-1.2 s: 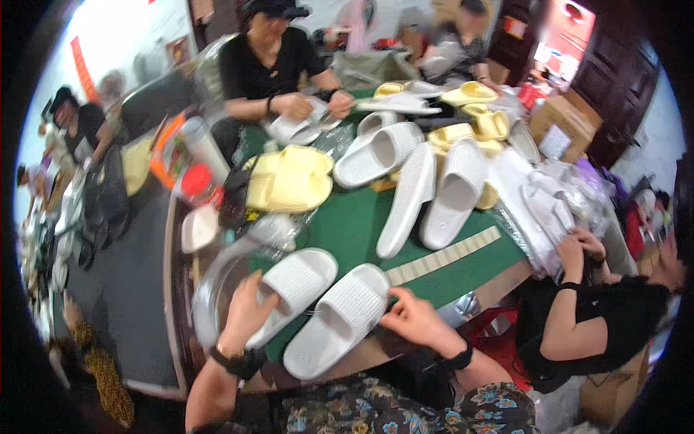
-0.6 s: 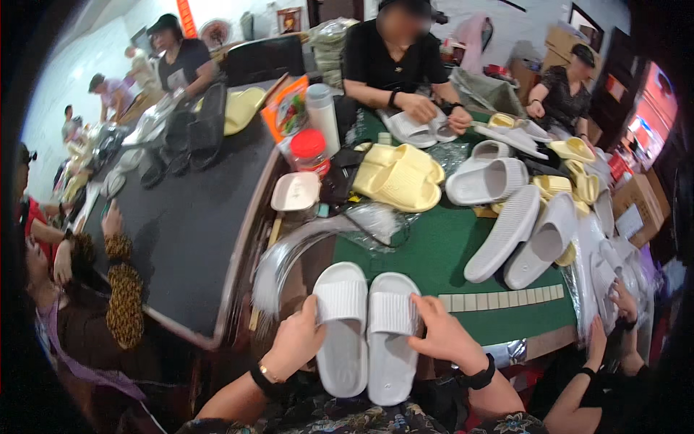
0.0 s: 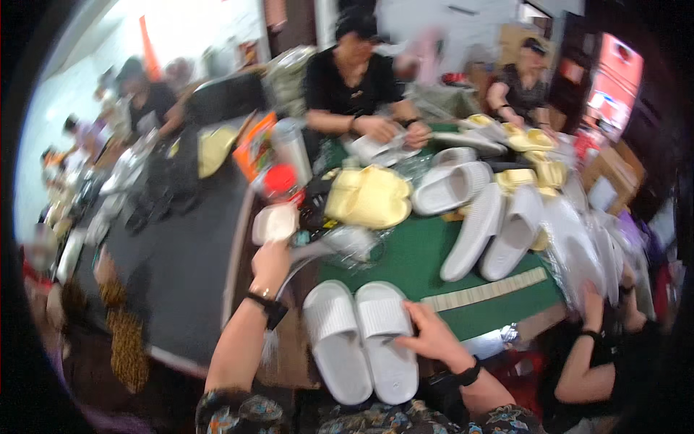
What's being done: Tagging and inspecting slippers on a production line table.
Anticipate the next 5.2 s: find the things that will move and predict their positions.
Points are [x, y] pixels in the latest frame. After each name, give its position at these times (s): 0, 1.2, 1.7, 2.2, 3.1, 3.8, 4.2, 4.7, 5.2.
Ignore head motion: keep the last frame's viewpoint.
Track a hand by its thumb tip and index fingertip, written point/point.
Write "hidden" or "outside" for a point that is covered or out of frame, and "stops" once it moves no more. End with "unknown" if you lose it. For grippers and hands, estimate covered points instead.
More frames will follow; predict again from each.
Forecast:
thin clear plastic tag fastener: hidden [251, 232] [365, 322] [365, 379] [357, 338] [353, 305] [351, 304] [342, 301] [349, 281]
left hand: [283, 249]/[280, 249] [254, 217]/[253, 220] [356, 327]/[352, 328] [324, 379]/[332, 370] [326, 361]/[332, 344] [295, 299]/[290, 298] [296, 298]/[290, 295] [293, 307]/[285, 306] [316, 267]/[317, 271]
right hand: [397, 341]/[405, 303] [396, 329]/[403, 296] [375, 339]/[370, 315] [398, 380]/[400, 378] [382, 357]/[382, 353] [407, 288]/[409, 277] [396, 286]/[394, 278] [388, 287]/[386, 284] [378, 273]/[375, 265]

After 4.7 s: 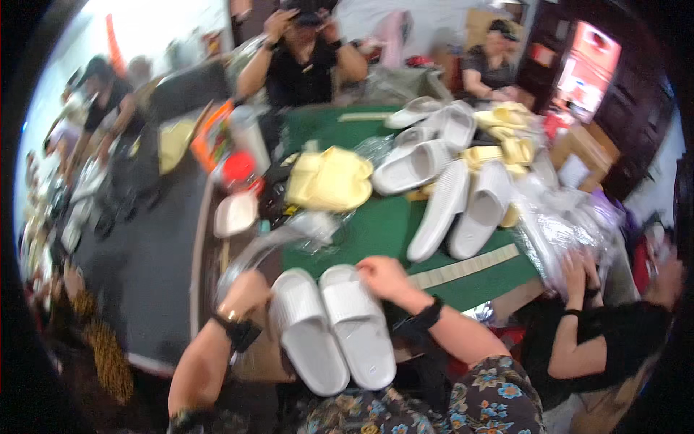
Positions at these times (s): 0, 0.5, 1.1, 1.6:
thin clear plastic tag fastener: [317, 285] [321, 265] [325, 273] [326, 273]
left hand: [267, 295]/[259, 294] [288, 251]/[289, 256] [317, 276]/[316, 271] [321, 278]/[319, 275]
right hand: [362, 269]/[360, 266] [350, 255]/[347, 246] [337, 269]/[333, 261] [334, 272]/[332, 269]

